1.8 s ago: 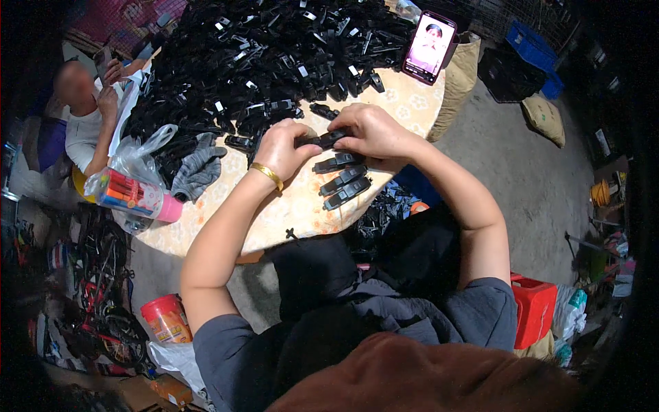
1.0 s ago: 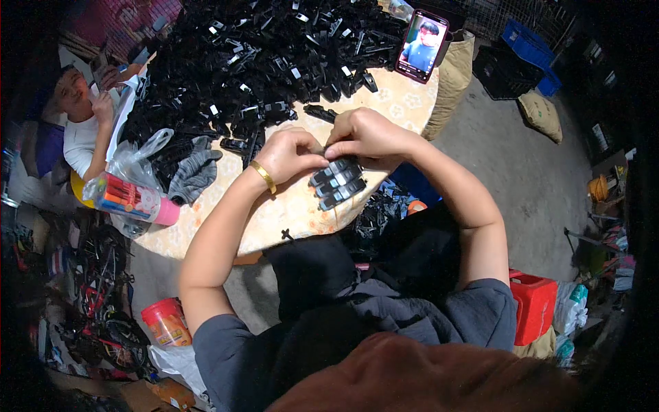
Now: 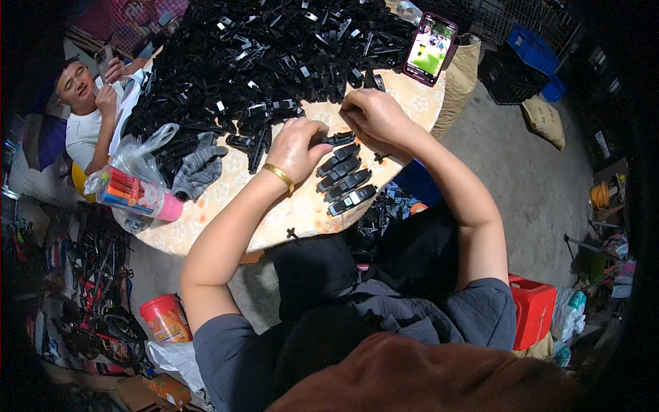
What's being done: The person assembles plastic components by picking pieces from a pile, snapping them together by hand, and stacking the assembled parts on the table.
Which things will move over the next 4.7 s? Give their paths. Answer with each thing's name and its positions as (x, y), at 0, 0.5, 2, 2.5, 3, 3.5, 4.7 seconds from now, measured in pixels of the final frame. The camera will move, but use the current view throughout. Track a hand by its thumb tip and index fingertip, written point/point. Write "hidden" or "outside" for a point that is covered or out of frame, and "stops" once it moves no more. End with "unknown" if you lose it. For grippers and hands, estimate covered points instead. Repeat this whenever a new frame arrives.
black plastic clip: (335, 139) (326, 138) (338, 169) stops
black plastic clip: hidden hidden (311, 120) (326, 126) (327, 134) (330, 135) (346, 155)
left hand: (328, 146)/(322, 133) (326, 148)/(317, 137) (306, 134)/(320, 121) (311, 135)/(308, 128) (316, 143)/(312, 133) (322, 142)/(318, 132) (259, 157)/(249, 127)
right hand: (350, 110)/(345, 104) (342, 140)/(337, 127) (382, 81)/(382, 66) (354, 130)/(347, 115) (356, 134)/(345, 121) (349, 135)/(339, 123) (357, 100)/(356, 90)

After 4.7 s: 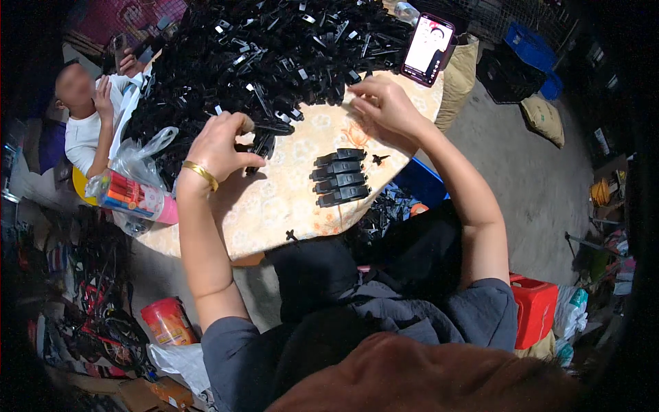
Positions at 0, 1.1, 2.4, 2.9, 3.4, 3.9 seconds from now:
black plastic clip: (253, 154) (311, 134) (314, 139) (317, 142) (319, 142) (323, 153)
left hand: (257, 161)/(246, 131) (305, 139)/(305, 134) (310, 148)/(303, 139) (309, 152)/(301, 141) (315, 152)/(308, 143) (280, 109)/(261, 88)
right hand: (354, 102)/(352, 92) (341, 118)/(330, 106) (349, 133)/(351, 122) (343, 140)/(337, 126) (330, 147)/(324, 134) (307, 130)/(304, 114)

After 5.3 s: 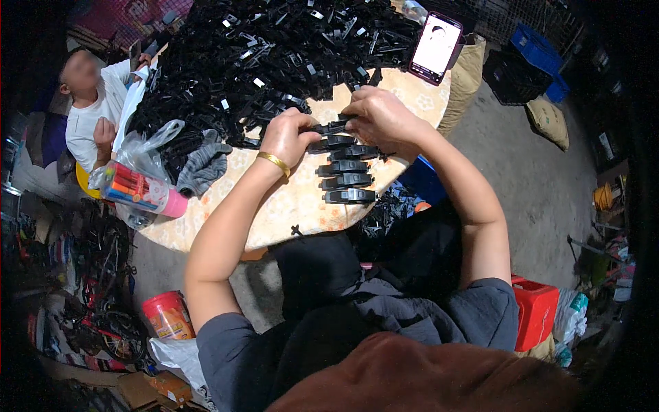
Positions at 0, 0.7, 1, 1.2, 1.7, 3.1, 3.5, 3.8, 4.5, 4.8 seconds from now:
black plastic clip: (329, 128) (327, 131) (332, 129) (338, 143) stops
black plastic clip: hidden hidden hidden hidden (290, 119) (324, 130) (327, 128) (330, 127) (338, 132) (342, 139)
left hand: (316, 136)/(313, 126) (318, 138)/(313, 131) (321, 138)/(319, 127) (326, 147)/(323, 140) (283, 125)/(279, 115) (313, 139)/(310, 129) (317, 140)/(311, 128) (316, 138)/(312, 127) (321, 141)/(319, 130) (324, 140)/(323, 131)
right hand: (354, 125)/(347, 113) (353, 129)/(348, 115) (340, 134)/(336, 120) (344, 134)/(344, 128) (362, 78)/(358, 65) (352, 118)/(348, 105) (351, 127)/(347, 115) (348, 126)/(341, 113) (331, 103)/(323, 93) (337, 99)/(318, 88)

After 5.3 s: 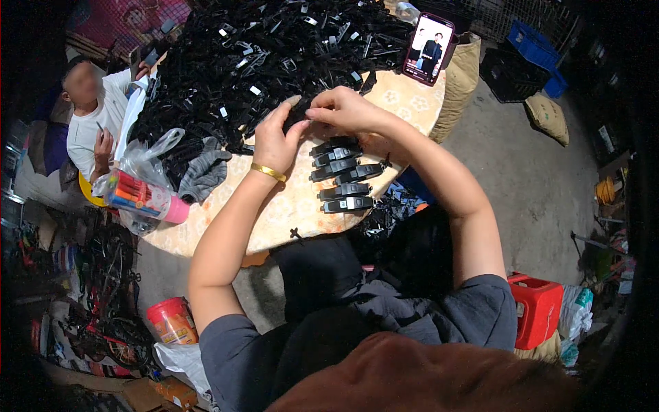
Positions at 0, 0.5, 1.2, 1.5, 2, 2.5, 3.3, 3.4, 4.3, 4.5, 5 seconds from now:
black plastic clip: (295, 115) (311, 134) (315, 134) (321, 134) (328, 162) stops
black plastic clip: hidden hidden hidden hidden (275, 111) (307, 120) (311, 138) (312, 137) (321, 138) (325, 151) (327, 151)
left hand: (304, 120)/(295, 98) (310, 147)/(302, 121) (308, 145)/(302, 136) (317, 145)/(310, 137) (282, 116)/(280, 95) (309, 127)/(305, 118) (315, 145)/(306, 134) (318, 145)/(308, 138) (324, 148)/(315, 142) (321, 150)/(314, 142) (280, 135)/(264, 127)
right hand: (312, 117)/(310, 113) (335, 108)/(326, 101) (338, 132)/(332, 118) (333, 137)/(328, 124) (342, 78)/(342, 72) (332, 78)/(329, 74) (342, 125)/(334, 118) (344, 128)/(334, 121) (338, 143)/(331, 130) (340, 148)/(337, 141) (338, 97)/(342, 92)

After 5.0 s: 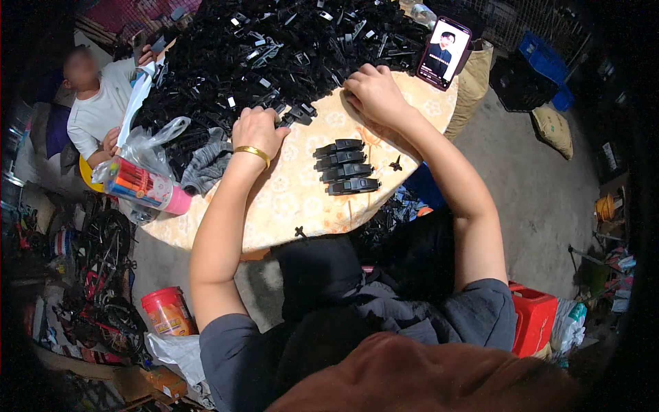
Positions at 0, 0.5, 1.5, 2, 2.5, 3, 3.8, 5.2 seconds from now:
black plastic clip: (281, 121) (328, 132) (329, 129) (332, 130) (338, 156) stops
black plastic clip: hidden hidden hidden hidden (304, 109) (330, 131) (329, 131) (334, 146)
left hand: (288, 129)/(272, 121) (320, 141)/(316, 128) (319, 142)/(314, 131) (324, 141)/(320, 131) (301, 117)/(302, 97) (328, 144)/(324, 131) (316, 140)/(310, 128) (291, 118)/(289, 99)
right hand: (349, 95)/(353, 90) (359, 114)/(354, 97) (354, 128)/(350, 114) (343, 136)/(339, 124) (331, 123)/(322, 110) (361, 124)/(357, 112) (361, 128)/(357, 114) (337, 91)/(333, 71)

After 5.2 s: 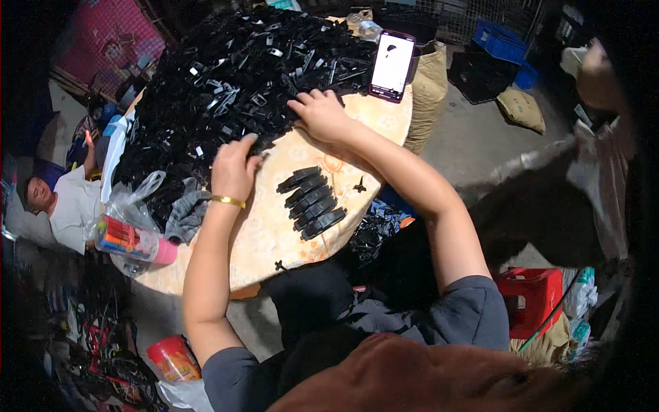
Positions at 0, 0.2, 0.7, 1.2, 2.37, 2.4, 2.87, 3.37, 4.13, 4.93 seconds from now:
black plastic clip: (257, 147) (283, 162) (285, 161) (289, 162) (289, 160) (289, 160) (286, 162) (295, 156) stops
small black plastic cap: hidden (297, 109) (301, 122) (307, 154) (311, 158) stops
left hand: (258, 157)/(253, 140) (281, 168)/(279, 155) (279, 168)/(278, 156) (282, 170)/(282, 156) (281, 171)/(277, 159) (281, 171)/(277, 159) (281, 171)/(279, 159) (284, 168)/(282, 156) stops
right hand: (298, 124)/(291, 104) (302, 115)/(300, 112) (307, 145)/(306, 136) (308, 157)/(307, 149) (316, 162)/(304, 151) (315, 162)/(305, 151) (331, 140)/(315, 109) unknown

